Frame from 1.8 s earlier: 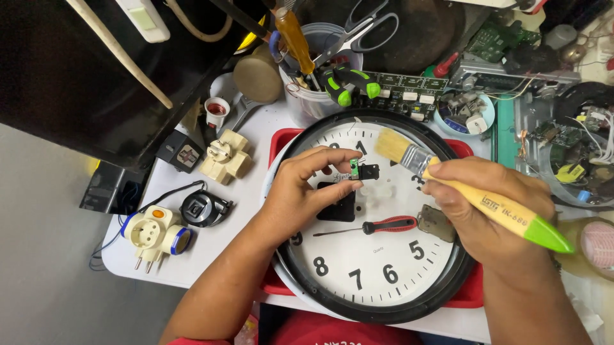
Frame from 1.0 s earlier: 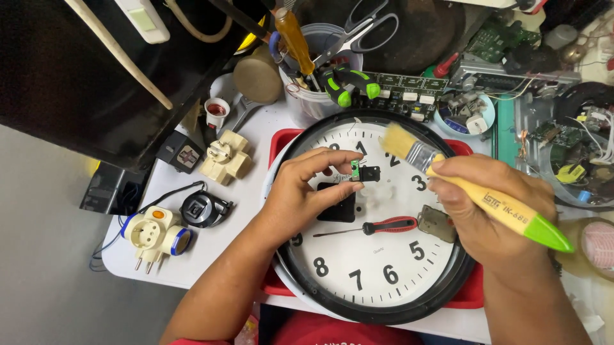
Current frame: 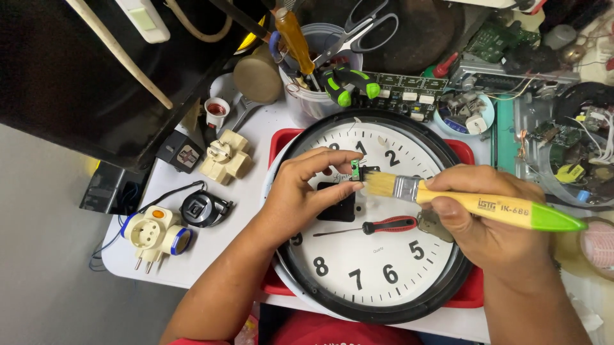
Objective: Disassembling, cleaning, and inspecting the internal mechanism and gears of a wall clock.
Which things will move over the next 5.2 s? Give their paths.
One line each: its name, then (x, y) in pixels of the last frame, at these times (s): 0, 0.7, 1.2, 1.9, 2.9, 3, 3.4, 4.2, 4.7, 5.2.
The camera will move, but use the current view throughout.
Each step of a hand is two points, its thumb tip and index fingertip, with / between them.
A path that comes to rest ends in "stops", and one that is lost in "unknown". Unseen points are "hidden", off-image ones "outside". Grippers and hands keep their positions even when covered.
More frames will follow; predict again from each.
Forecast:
yellow paintbrush with green tip: (470, 203) (452, 223) (454, 227) (460, 207) (473, 220) (474, 205) (484, 207) (427, 179) (411, 190) (411, 191)
right hand: (440, 200)/(435, 184) (420, 218)/(420, 199) (420, 225)/(417, 208) (427, 207)/(429, 184) (441, 217)/(431, 201) (443, 199)/(442, 177) (453, 198)/(453, 173) (392, 195)/(391, 166) (380, 203)/(374, 162) (381, 202)/(375, 166)

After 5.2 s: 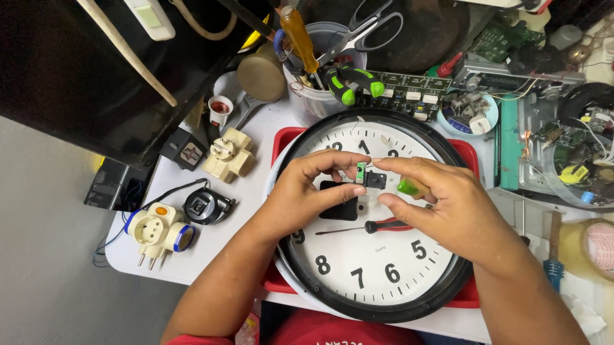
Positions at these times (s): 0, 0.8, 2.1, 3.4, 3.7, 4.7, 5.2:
yellow paintbrush with green tip: (414, 190) (519, 193) (493, 198) (484, 195) (485, 185) (499, 174) (499, 177)
right hand: (384, 201)/(378, 164) (508, 187)/(474, 174) (473, 201)/(459, 177) (480, 193)/(459, 180) (491, 182)/(469, 168) (477, 169)/(462, 164) (504, 169)/(484, 161)

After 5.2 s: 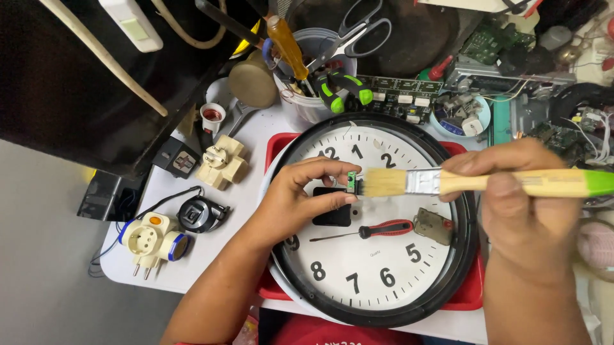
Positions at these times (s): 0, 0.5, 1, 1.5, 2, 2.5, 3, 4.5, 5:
yellow paintbrush with green tip: (487, 183) (512, 179) (495, 190) (485, 176) (495, 192) (511, 206) (485, 182) (410, 202) (406, 210)
left hand: (354, 200)/(358, 170) (354, 200)/(358, 170) (356, 198)/(361, 169) (357, 198)/(362, 169) (356, 199)/(360, 167) (356, 198)/(358, 168) (355, 195)/(357, 164) (354, 191)/(355, 171) (350, 184)/(356, 181)
right hand: (492, 176)/(473, 167) (484, 179)/(470, 171) (474, 182)/(463, 172) (452, 170)/(456, 164) (474, 183)/(461, 171) (482, 197)/(464, 185) (458, 162)/(441, 154) (367, 192)/(376, 171) (366, 188)/(374, 177)

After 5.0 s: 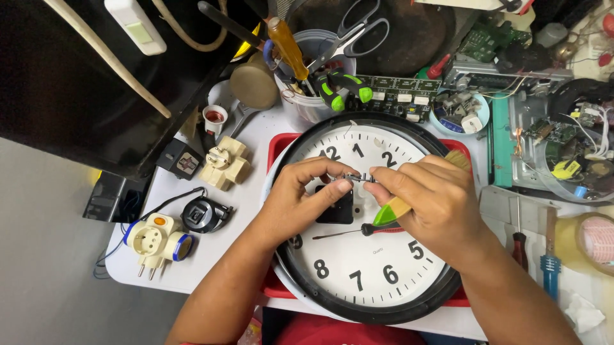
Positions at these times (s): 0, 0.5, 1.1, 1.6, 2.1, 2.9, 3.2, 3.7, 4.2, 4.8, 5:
yellow paintbrush with green tip: (405, 202) (425, 180) (424, 204) (539, 231) (534, 289) (501, 330) stops
small black clock circuit module with copper coil: (359, 178) (372, 169) (367, 193) (346, 216) (326, 220) (367, 252) (373, 263) stops
left hand: (350, 182)/(356, 179) (347, 181)/(354, 159) (363, 217)/(359, 181) (342, 232)/(338, 202) (325, 238)/(319, 212) (362, 272)/(360, 240) (366, 283)/(366, 249) (370, 286)/(363, 262) (368, 281)/(360, 274) (372, 290)/(360, 274) (371, 288)/(359, 274)
right hand: (366, 185)/(374, 174) (389, 172)/(393, 171) (381, 187)/(384, 196) (527, 193)/(499, 179) (524, 248)/(517, 231) (403, 270)/(408, 239) (381, 271)/(380, 246) (383, 273)/(382, 256) stops

